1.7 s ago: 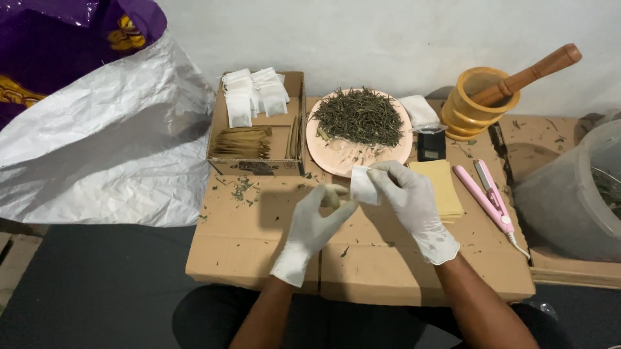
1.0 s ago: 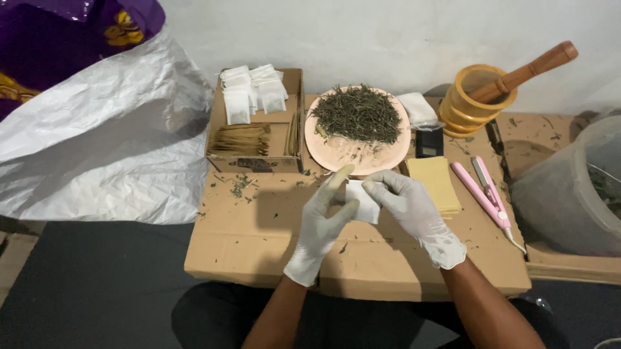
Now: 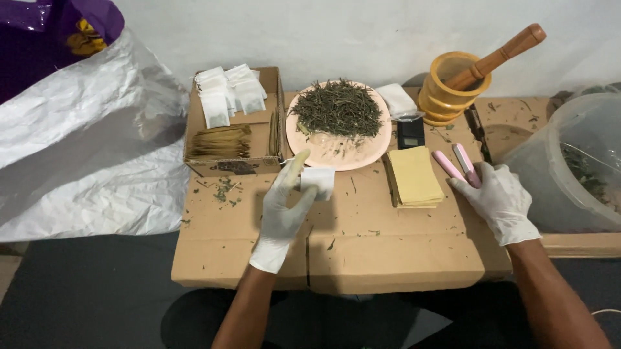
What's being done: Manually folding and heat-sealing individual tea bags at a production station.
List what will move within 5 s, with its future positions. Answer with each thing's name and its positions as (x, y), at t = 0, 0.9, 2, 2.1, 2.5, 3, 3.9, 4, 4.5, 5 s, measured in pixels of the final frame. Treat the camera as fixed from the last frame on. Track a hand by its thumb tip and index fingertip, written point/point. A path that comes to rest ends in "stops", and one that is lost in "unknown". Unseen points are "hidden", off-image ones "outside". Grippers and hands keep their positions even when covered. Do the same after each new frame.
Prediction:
white tea bag: (317, 183) (355, 191) (368, 209) (368, 208) hidden hidden hidden hidden hidden hidden
pink mini hair straightener: (461, 170) (441, 192) (386, 196) (387, 196) (383, 197) (378, 202) (372, 202) stops
left hand: (316, 188)/(303, 154) (349, 196)/(345, 162) (367, 205)/(366, 175) (367, 205)/(364, 174) (366, 209)/(360, 174) (365, 210)/(369, 181) (362, 210)/(371, 206) stops
right hand: (451, 179)/(477, 179) (447, 210)/(442, 182) (382, 206)/(378, 186) (384, 206)/(379, 186) (385, 209)/(379, 191) (381, 216)/(377, 197) (378, 215)/(373, 195) (377, 215)/(372, 194) (373, 213)/(365, 188) (375, 213)/(364, 188)

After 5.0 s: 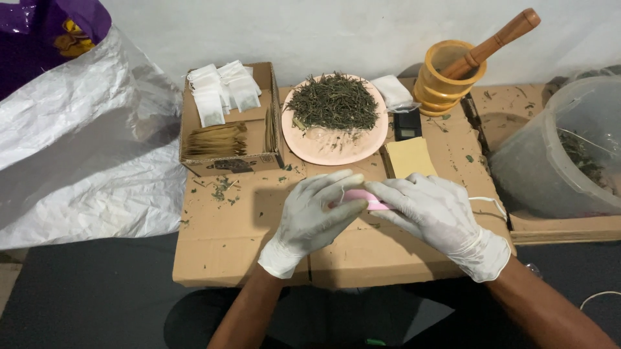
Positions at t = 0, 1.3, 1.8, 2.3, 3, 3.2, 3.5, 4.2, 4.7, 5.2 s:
white tea bag: hidden (358, 211) (359, 211) (359, 211) (359, 210) (359, 210) (359, 210) (358, 205) (359, 199) (360, 197)
pink mini hair straightener: (369, 200) (370, 198) (370, 198) (370, 198) (370, 195) (370, 194) (371, 192) (374, 188) (379, 183) (381, 182)
left hand: (359, 204)/(370, 203) (352, 211)/(322, 155) (364, 208)/(363, 199) (362, 204)/(363, 201) (362, 206)/(359, 198) (360, 205)/(358, 197) (364, 202)/(360, 194) (368, 202)/(354, 207) (373, 208)/(357, 210) (372, 209)/(362, 207)
right hand: (375, 209)/(363, 184) (374, 209)/(367, 193) (371, 210)/(365, 192) (371, 209)/(364, 190) (371, 206)/(363, 186) (370, 206)/(364, 185) (372, 203)/(367, 184) (372, 199)/(367, 182) (375, 193)/(372, 179) (376, 188)/(372, 180)

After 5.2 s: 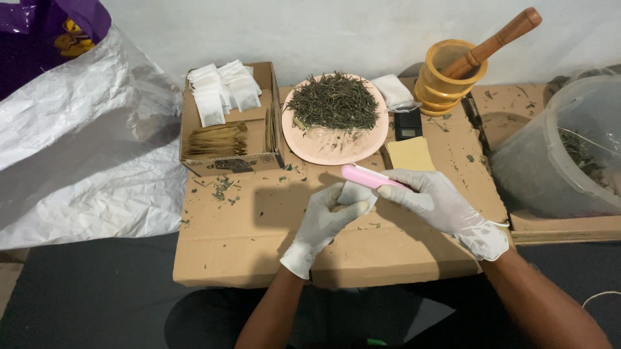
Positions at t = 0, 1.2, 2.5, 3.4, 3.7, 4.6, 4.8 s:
white tea bag: (358, 196) (356, 196) (357, 199) (331, 176) stops
pink mini hair straightener: (378, 180) (369, 175) (389, 187) (475, 152) (466, 158) (480, 161) (480, 161)
left hand: (370, 208)/(360, 206) (367, 198)/(353, 204) (361, 197)/(357, 203) (332, 181)/(318, 198) (337, 180)/(335, 183) stops
right hand: (374, 186)/(369, 179) (372, 192)/(368, 182) (374, 196)/(372, 179) (457, 161)/(473, 147) (449, 169)/(467, 157) (425, 188)/(430, 142) (413, 208)/(409, 160)

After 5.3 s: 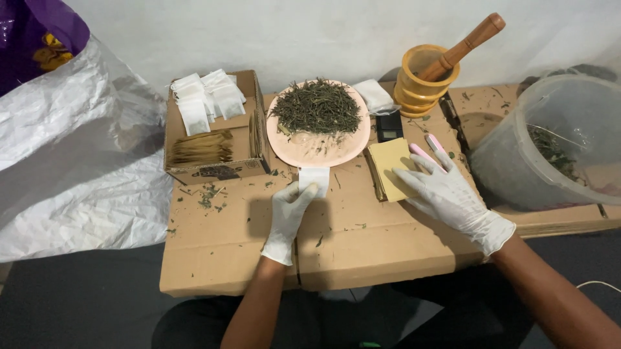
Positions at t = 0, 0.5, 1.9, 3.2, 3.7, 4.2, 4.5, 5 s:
white tea bag: (314, 180) (316, 180) (335, 188) hidden (371, 194) (362, 204) (357, 210) (360, 204)
tan paper sachet: (395, 169) (411, 165) (345, 210) (330, 194) (332, 172) (336, 180) stops
left hand: (316, 188)/(315, 193) (319, 190)/(317, 196) (340, 199)/(333, 200) (307, 159)/(321, 181) (330, 180)/(324, 182) (345, 178)/(334, 183) (337, 177)/(332, 182) (331, 178)/(327, 181)
right hand: (405, 196)/(397, 170) (422, 160)/(411, 152) (338, 183)/(329, 146) (349, 172)/(344, 166) (350, 176)/(362, 178) (338, 197)/(349, 193) (340, 197)/(347, 193) (345, 182)/(355, 180)

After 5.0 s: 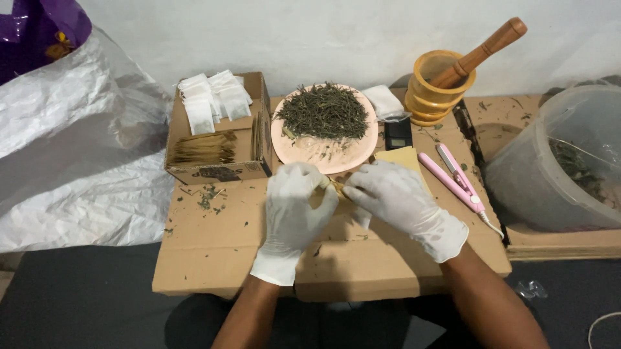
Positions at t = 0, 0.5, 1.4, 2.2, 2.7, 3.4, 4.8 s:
white tea bag: (361, 217) hidden hidden hidden hidden hidden (359, 173)
tan paper sachet: (332, 191) (344, 200) (346, 210) (347, 216) (341, 213) (341, 212) (337, 197)
left hand: (330, 188)/(326, 191) (340, 198)/(336, 194) (369, 234)/(372, 169) (367, 240)/(370, 177) (368, 237)/(355, 172) (363, 239)/(355, 177) (361, 216)/(344, 153)
right hand: (346, 193)/(358, 191) (345, 211)/(361, 207) (351, 210)/(359, 213) (360, 231)/(366, 224) (365, 207)/(353, 212) (361, 217)/(350, 206) (362, 164)/(357, 151)

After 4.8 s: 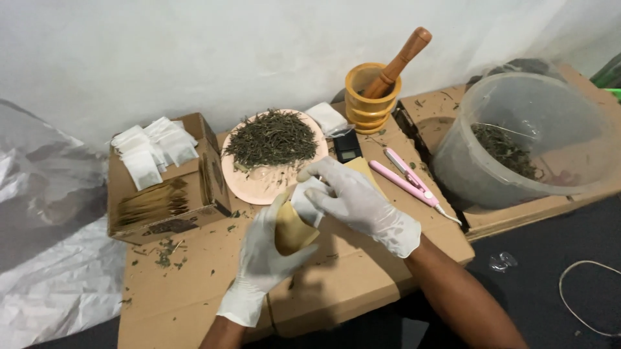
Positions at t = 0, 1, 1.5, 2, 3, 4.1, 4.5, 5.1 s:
white tea bag: (309, 201) (289, 198) (283, 204) (285, 209) hidden hidden hidden hidden
tan paper sachet: (293, 229) (280, 220) (278, 221) (276, 222) (277, 223) (264, 229) stops
left hand: (320, 242)/(291, 183) (306, 232)/(268, 186) (300, 231)/(265, 187) (297, 227)/(265, 188) (296, 231)/(267, 190) (248, 233)/(271, 209) (255, 233)/(274, 203) (262, 236)/(279, 205)
right hand: (310, 191)/(302, 180) (291, 197)/(285, 171) (288, 209)/(288, 205) (289, 220)/(286, 217) (282, 225)/(285, 231) (286, 237)/(271, 234) (285, 241)/(270, 233) (287, 234)/(265, 224)

